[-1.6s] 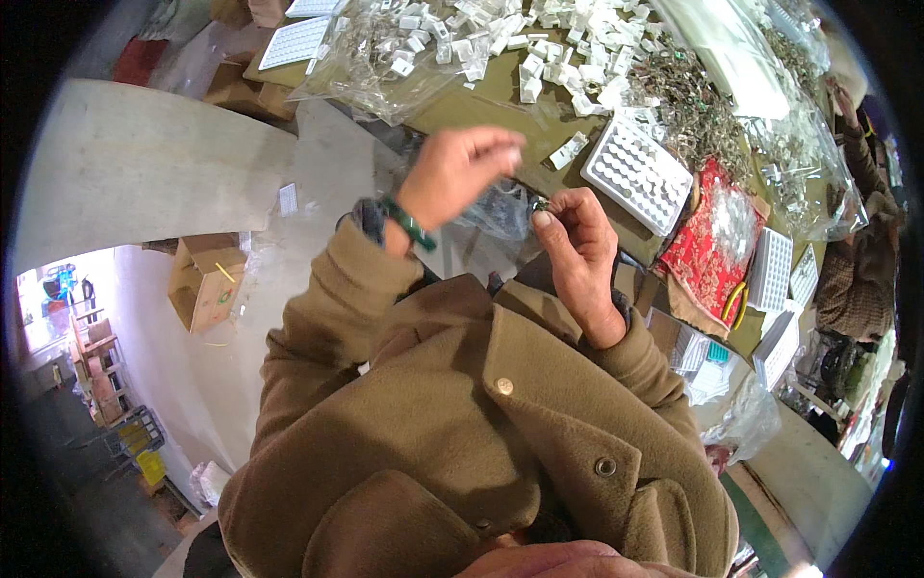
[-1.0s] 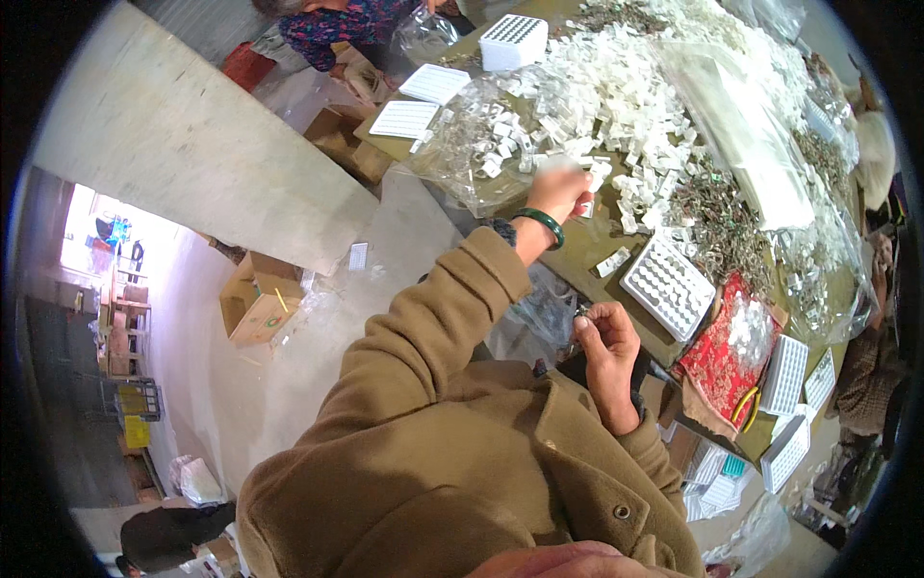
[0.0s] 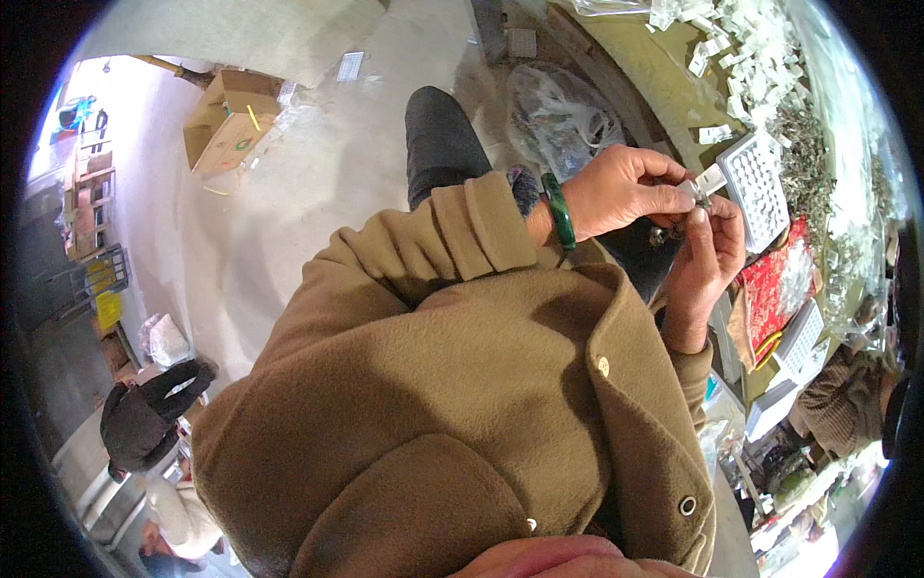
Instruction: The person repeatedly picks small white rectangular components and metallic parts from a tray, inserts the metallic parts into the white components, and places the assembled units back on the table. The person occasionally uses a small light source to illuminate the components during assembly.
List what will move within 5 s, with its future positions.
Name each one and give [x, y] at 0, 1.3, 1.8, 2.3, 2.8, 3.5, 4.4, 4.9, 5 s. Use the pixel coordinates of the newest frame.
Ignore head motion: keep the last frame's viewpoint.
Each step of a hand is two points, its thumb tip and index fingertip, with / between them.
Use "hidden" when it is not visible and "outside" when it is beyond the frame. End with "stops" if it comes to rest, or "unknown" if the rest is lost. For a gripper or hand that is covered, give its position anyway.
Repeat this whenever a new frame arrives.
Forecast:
small white plastic battery case: [707, 182] [637, 102] [652, 125] [657, 125] [691, 151] [697, 139] [736, 177] stops
coiled LED wire with small green circuit board: [702, 202] [631, 118] [651, 145] [649, 143] [678, 165] [677, 150] [730, 210] [716, 221] [713, 223]
left hand: [690, 195]/[698, 187] [616, 117]/[630, 111] [634, 138]/[647, 134] [634, 140]/[648, 133] [660, 161]/[675, 144] [663, 147]/[679, 135] [731, 183]/[732, 183] [733, 171]/[735, 174] [725, 163]/[729, 171]
right hand: [699, 208]/[700, 201] [635, 126]/[630, 122] [653, 151]/[649, 147] [651, 154]/[651, 149] [676, 175]/[674, 170] [680, 161]/[678, 163] [742, 218]/[750, 215] [751, 234]/[762, 235] [747, 227]/[757, 228]

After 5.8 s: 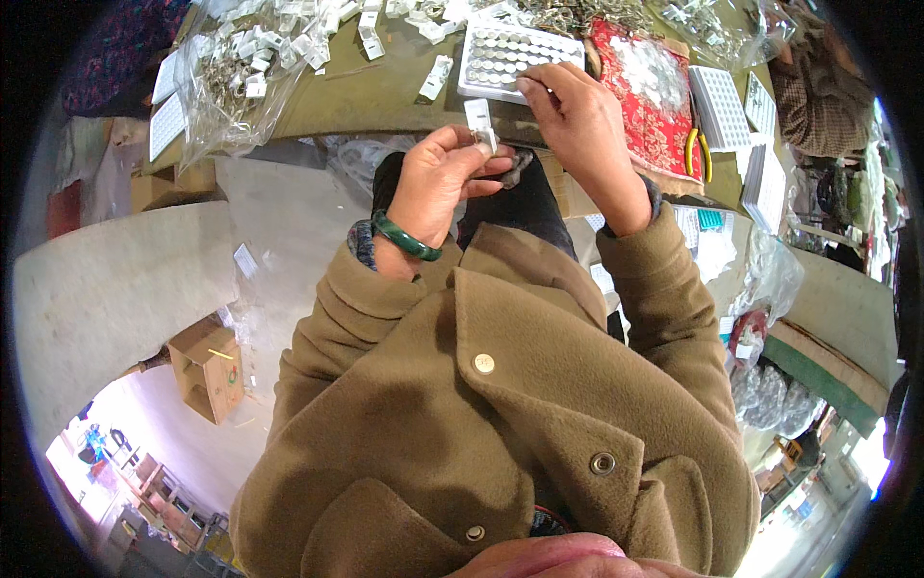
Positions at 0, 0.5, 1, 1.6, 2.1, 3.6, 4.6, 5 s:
small white plastic battery case: [481, 124] [496, 126] [467, 93] [476, 111] [474, 111] [461, 90] [474, 110] [480, 100]
coiled LED wire with small green circuit board: [511, 171] [510, 185] [489, 147] [486, 153] [484, 159] hidden hidden hidden
thin metal pick tool: [543, 88] [531, 83] [515, 79] [494, 114] [505, 97] [502, 68] [491, 110] hidden
left hand: [484, 147]/[492, 137] [493, 149]/[504, 140] [460, 114]/[475, 107] [472, 124]/[477, 105] [465, 124]/[472, 108] [456, 111]/[471, 105] [470, 128]/[477, 110] [467, 123]/[485, 117]
right hand: [528, 85]/[532, 82] [523, 84]/[527, 74] [518, 81]/[515, 72] [499, 124]/[504, 111] [505, 106]/[510, 99] [517, 73]/[506, 60] [493, 115]/[498, 101] [482, 101]/[481, 114]

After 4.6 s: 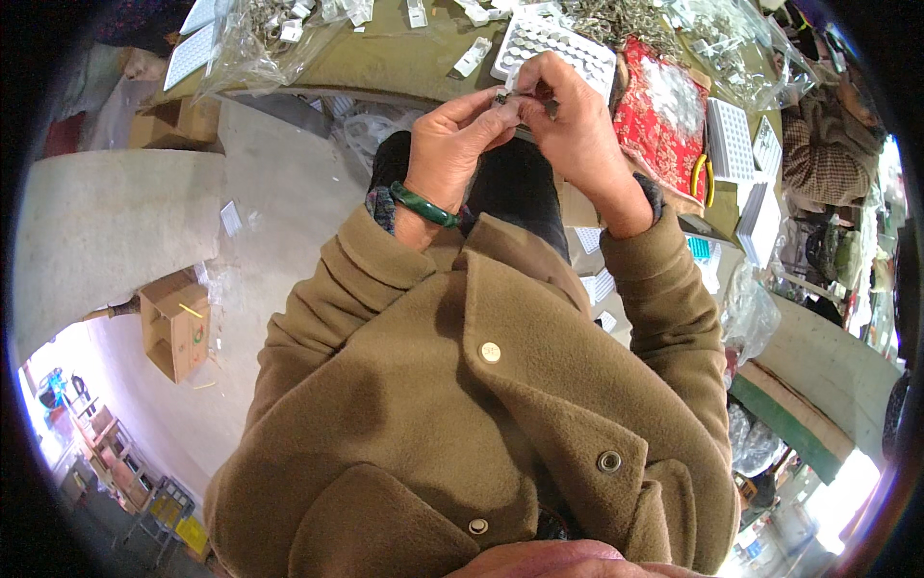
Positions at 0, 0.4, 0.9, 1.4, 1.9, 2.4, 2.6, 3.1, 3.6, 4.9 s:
small white plastic battery case: [505, 92] [514, 84] [545, 126] [573, 137] [612, 174] [618, 150] [618, 129] [637, 129] [627, 124] [581, 65]
coiled LED wire with small green circuit board: hidden hidden [532, 175] [559, 181] [608, 204] [586, 167] [576, 153] [604, 147] [589, 143] [582, 106]
left hand: [499, 108]/[507, 94] [497, 103]/[515, 102] [521, 125]/[538, 120] [555, 124]/[569, 138] [607, 161]/[611, 175] [612, 141]/[619, 159] [608, 114]/[619, 136] [633, 114]/[638, 134] [622, 111]/[626, 128] [589, 58]/[601, 65]
right hand: [523, 100]/[531, 88] [518, 84]/[511, 98] [557, 105]/[532, 102] [578, 159]/[575, 115] [620, 185]/[625, 153] [647, 136]/[651, 129] [669, 134]/[663, 131] [648, 132]/[648, 128] [644, 136]/[643, 124] [672, 25]/[665, 17]

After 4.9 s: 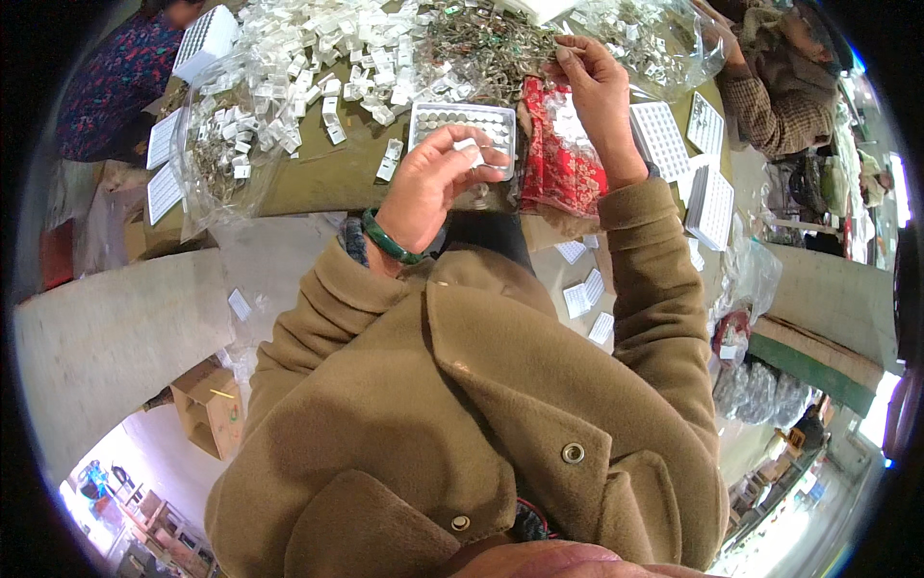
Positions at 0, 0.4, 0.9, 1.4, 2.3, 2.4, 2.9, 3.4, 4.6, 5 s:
small white plastic battery case: hidden hidden hidden hidden hidden hidden hidden [333, 91] [438, 128] [446, 129]
coiled LED wire with small green circuit board: [479, 191] [445, 207] [442, 208] [444, 214] [447, 224] hidden hidden hidden hidden hidden
coiled LED wire with small green circuit board: [557, 55] [516, 62] [527, 44] [471, 110] [463, 166] [476, 153] [461, 155] [445, 162] [463, 148] [460, 153]
left hand: [473, 145]/[490, 141] [456, 142]/[467, 143] [456, 142]/[469, 138] [457, 146]/[455, 133] [450, 180]/[452, 175] [446, 183]/[450, 176] [365, 76]/[351, 76] [335, 89]/[330, 94] [433, 152]/[440, 133] [432, 149]/[438, 129]
right hand: [562, 53]/[554, 46] [527, 51]/[517, 49] [524, 44]/[517, 40] [484, 117]/[480, 103] [471, 165]/[471, 157] [480, 160]/[480, 152] [467, 156]/[472, 153] [448, 167]/[452, 163] [472, 154]/[467, 153] [466, 152]/[461, 151]

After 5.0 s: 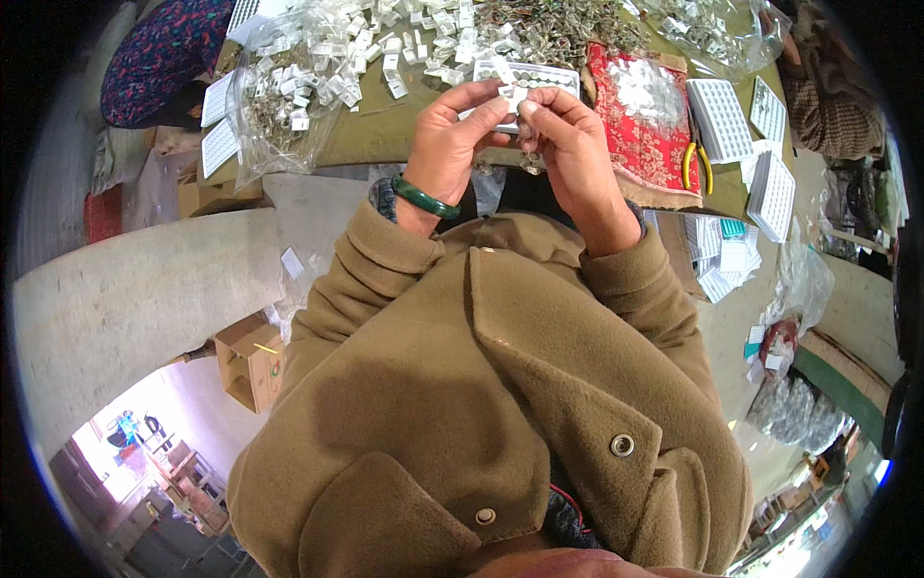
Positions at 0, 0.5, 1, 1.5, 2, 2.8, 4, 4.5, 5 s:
small white plastic battery case: hidden hidden hidden hidden [475, 135] [456, 176] [448, 178] [448, 176] [459, 184]
small white plastic battery case: [508, 82] [516, 78] [538, 81] [533, 61] [487, 87] [475, 133] [458, 131] [457, 128] [473, 133]
coiled LED wire with small green circuit board: hidden hidden hidden [503, 139] [497, 176] [476, 222] hidden hidden hidden
coiled LED wire with small green circuit board: [523, 107] [510, 101] [541, 98] [542, 88] [518, 106] [508, 170] [485, 169] [492, 171] [499, 174]
thin metal pick tool: hidden hidden hidden hidden hidden [525, 141] [502, 106] [521, 98] [539, 90]
left hand: [495, 102]/[501, 84] [504, 105]/[504, 81] [522, 100]/[526, 82] [530, 76]/[522, 75] [481, 93]/[492, 84] [455, 135]/[475, 132] [454, 143]/[466, 136] [453, 141]/[464, 134] [467, 147]/[479, 139]
right hand: [529, 106]/[523, 105] [514, 103]/[517, 104] [549, 100]/[546, 103] [541, 88]/[542, 81] [535, 91]/[538, 77] [536, 141]/[533, 138] [508, 107]/[505, 100] [488, 113]/[482, 106] [535, 92]/[531, 83]

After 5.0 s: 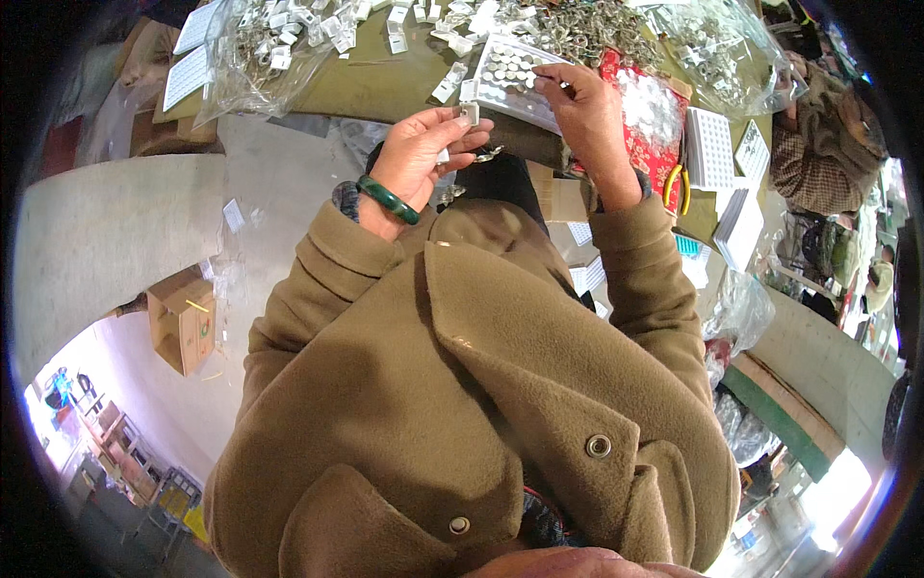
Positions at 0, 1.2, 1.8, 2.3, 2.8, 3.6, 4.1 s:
small white plastic battery case: [442, 156] hidden [446, 145] hidden hidden [462, 160] hidden
small white plastic battery case: [469, 105] [475, 109] [471, 101] [471, 123] [478, 102] [504, 117] [491, 118]
left hand: [460, 119]/[473, 114] [469, 119]/[477, 110] [466, 100]/[477, 105] [463, 114]/[475, 112] [470, 114]/[481, 105] [482, 122]/[494, 126] [472, 110]/[489, 119]
right hand: [543, 80]/[541, 70] [492, 121]/[492, 115] [515, 92]/[515, 80] [488, 110]/[489, 104] [488, 106]/[506, 93] [517, 104]/[493, 104] [500, 136]/[484, 102]

